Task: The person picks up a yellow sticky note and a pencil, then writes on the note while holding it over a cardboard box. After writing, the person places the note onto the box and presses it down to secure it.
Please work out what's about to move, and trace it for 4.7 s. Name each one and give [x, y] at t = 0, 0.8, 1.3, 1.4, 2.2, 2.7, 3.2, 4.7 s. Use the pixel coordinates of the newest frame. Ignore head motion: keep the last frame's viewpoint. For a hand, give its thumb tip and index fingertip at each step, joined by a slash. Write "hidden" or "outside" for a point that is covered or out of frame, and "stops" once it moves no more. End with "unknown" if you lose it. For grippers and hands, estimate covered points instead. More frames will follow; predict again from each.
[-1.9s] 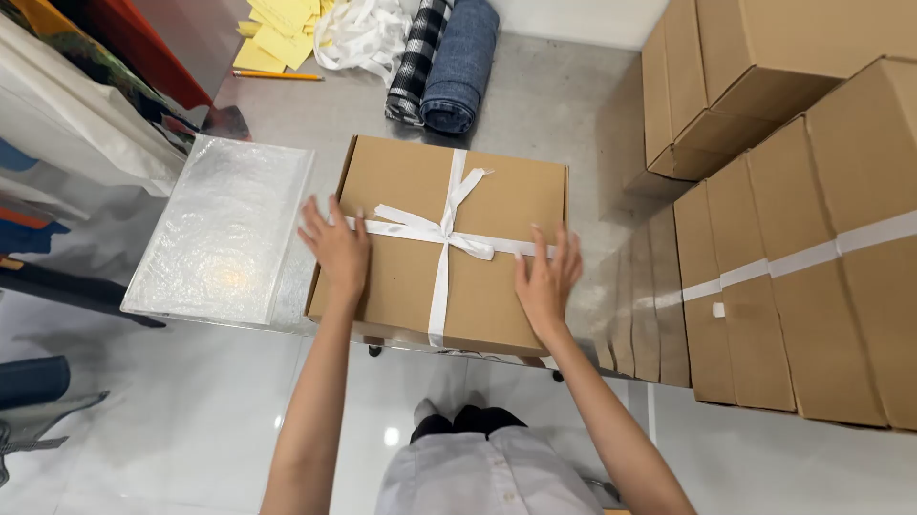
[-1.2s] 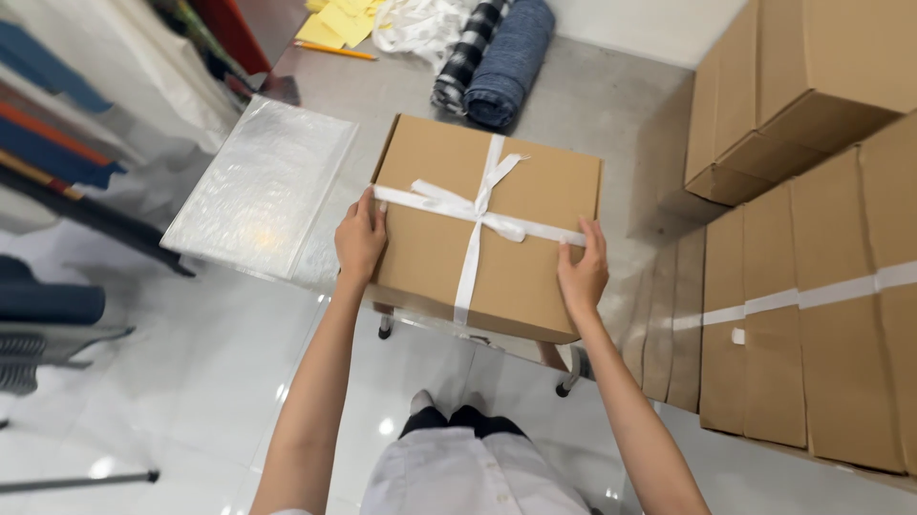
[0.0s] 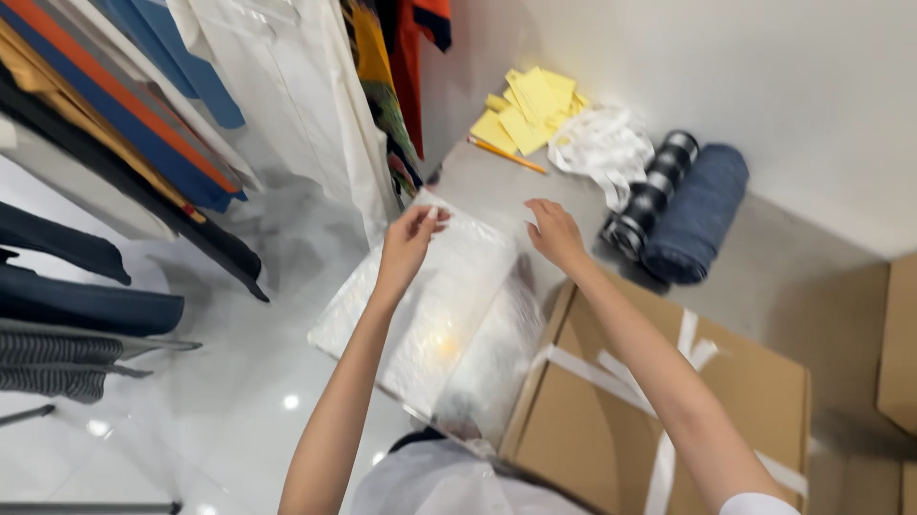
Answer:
orange pencil: [507, 154] [524, 174] [591, 166] [591, 163] [542, 156] [583, 127] [711, 267] [787, 444]
yellow sticky note: [536, 97] [536, 97] [536, 97] [536, 97] [536, 112] [537, 105] [586, 144] [811, 373]
left hand: [437, 210]/[446, 211] [478, 159]/[484, 163] [514, 137]/[509, 138] [516, 128]/[512, 135] [518, 127]/[517, 131] [511, 109]/[522, 113] [553, 157]/[567, 158] [779, 361]/[778, 350]
right hand: [531, 226]/[525, 206] [540, 206]/[544, 200] [565, 192]/[566, 190] [565, 189]/[565, 187] [549, 168]/[544, 174] [586, 151]/[573, 159] [694, 231]/[691, 225] [789, 403]/[816, 410]

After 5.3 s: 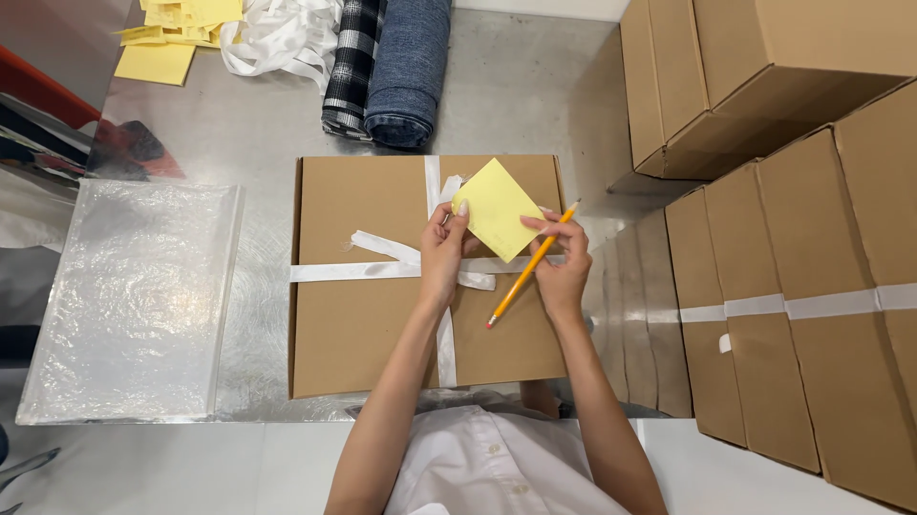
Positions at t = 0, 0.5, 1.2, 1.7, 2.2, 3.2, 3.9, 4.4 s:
orange pencil: [533, 265] [554, 252] [552, 262] [533, 249] [546, 255] [553, 254] [568, 251] [572, 254]
yellow sticky note: [499, 209] [515, 212] [506, 225] [499, 221] [507, 224] [510, 235] [531, 232] [526, 238]
left hand: [463, 209]/[470, 205] [469, 216]/[471, 205] [489, 234]/[488, 207] [496, 242]/[483, 205] [513, 249]/[499, 209] [513, 244]/[511, 220] [533, 248]/[532, 233] [525, 244]/[523, 239]
right hand: [529, 240]/[546, 237] [537, 223]/[567, 215] [530, 235]/[553, 220] [520, 225]/[546, 211] [524, 228]/[549, 214] [526, 219]/[551, 213] [557, 207]/[586, 211] [556, 213]/[592, 213]

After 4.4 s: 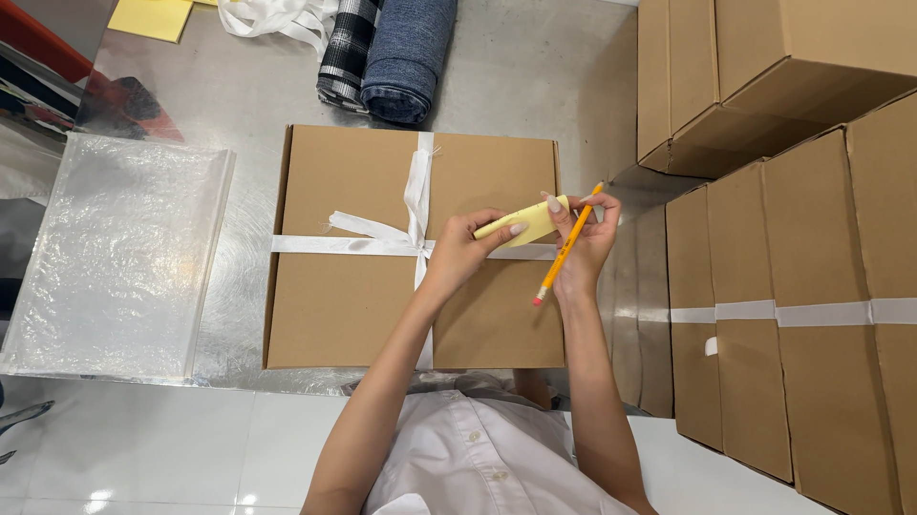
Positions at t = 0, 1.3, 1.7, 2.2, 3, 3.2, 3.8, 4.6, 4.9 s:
orange pencil: [567, 243] [568, 240] [555, 237] [553, 238] [549, 243] [564, 238] [568, 252] [593, 258] [613, 255]
yellow sticky note: [521, 223] [517, 223] [514, 222] [512, 224] [508, 236] [512, 234] [517, 233] [522, 219] [536, 212]
left hand: [519, 230]/[519, 225] [501, 220]/[496, 211] [506, 213]/[504, 208] [503, 217]/[500, 211] [511, 220]/[513, 222] [510, 222]/[511, 222] [510, 219]/[514, 221] [500, 215]/[492, 209] [483, 208]/[472, 188]
right hand: [554, 200]/[591, 202] [536, 200]/[571, 205] [531, 201]/[566, 205] [528, 198]/[565, 202] [530, 185]/[566, 195] [535, 186]/[567, 194] [524, 207]/[560, 212] [549, 198]/[573, 216] [569, 193]/[588, 210]

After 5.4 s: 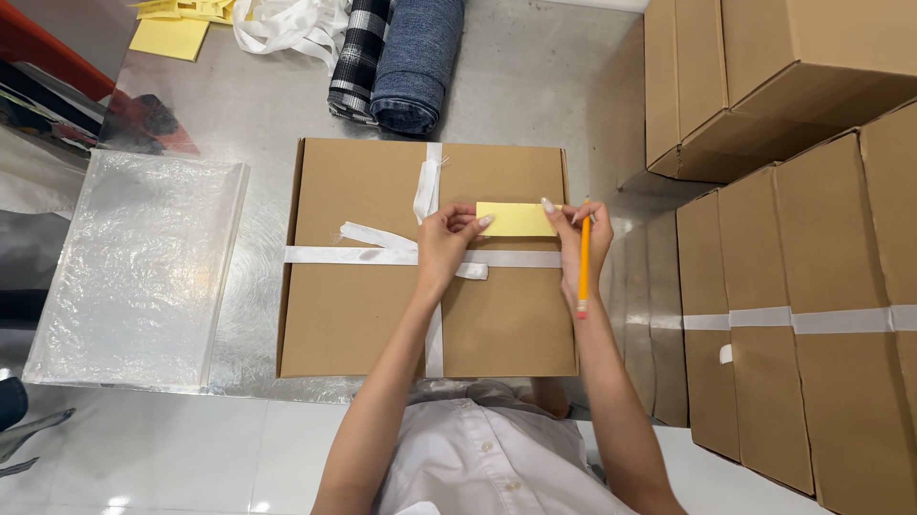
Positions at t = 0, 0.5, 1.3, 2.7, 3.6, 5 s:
orange pencil: [585, 259] [563, 258] [565, 198] [561, 196] [559, 193] [565, 189]
yellow sticky note: [517, 219] [512, 216] [500, 210] stops
left hand: [489, 221]/[479, 212] [481, 223]/[464, 201] [483, 233]/[487, 215] [485, 227]/[487, 211] [478, 223]/[481, 208] [479, 222]/[481, 206]
right hand: [551, 202]/[579, 218] [541, 206]/[565, 221] [517, 166]/[508, 189] [497, 184]/[505, 200] [498, 185]/[506, 199] [505, 184]/[512, 197]

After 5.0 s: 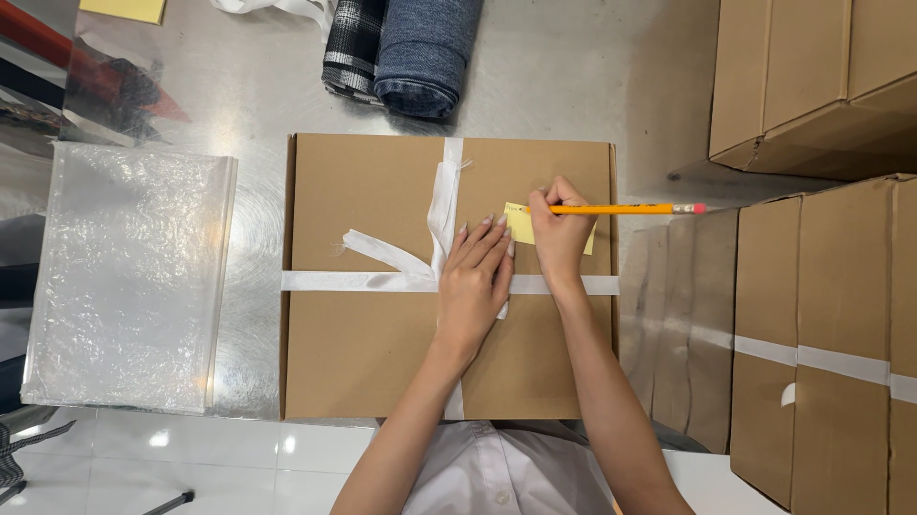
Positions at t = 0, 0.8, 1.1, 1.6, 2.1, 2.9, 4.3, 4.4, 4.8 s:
orange pencil: [616, 209] [635, 227] [638, 230] [641, 230] [654, 236] [646, 221] [633, 231] [625, 233] [634, 227]
yellow sticky note: [539, 227] [539, 227] [537, 239] [540, 239] [548, 245] [533, 242] stops
left hand: [509, 251]/[512, 232] [497, 256]/[494, 236] [518, 253]/[499, 241] [509, 238]/[494, 249] stops
right hand: [541, 198]/[549, 217] [559, 196]/[572, 219] [558, 194]/[574, 218] [561, 194]/[574, 217] [587, 192]/[605, 217] [549, 202]/[560, 219] [546, 213]/[556, 234] stops

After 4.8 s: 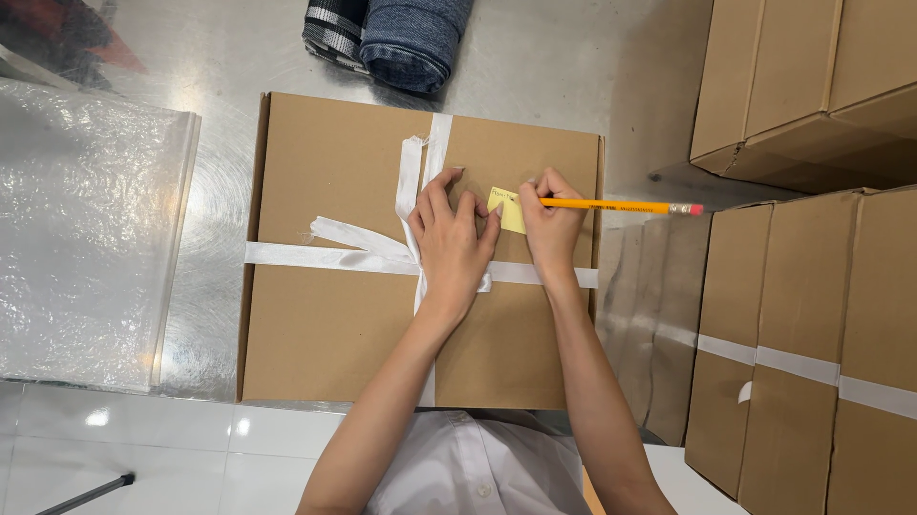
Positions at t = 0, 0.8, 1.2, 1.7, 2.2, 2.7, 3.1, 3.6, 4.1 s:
orange pencil: [616, 206] [613, 209] [621, 208] [623, 206] [633, 213] stops
right hand: [531, 187]/[540, 209] [533, 192]/[543, 212] [537, 194]/[546, 213] [539, 194]/[545, 212] [550, 190]/[558, 209] [547, 184]/[558, 209] [545, 184]/[553, 208] [547, 187]/[555, 209] [551, 190]/[557, 212]

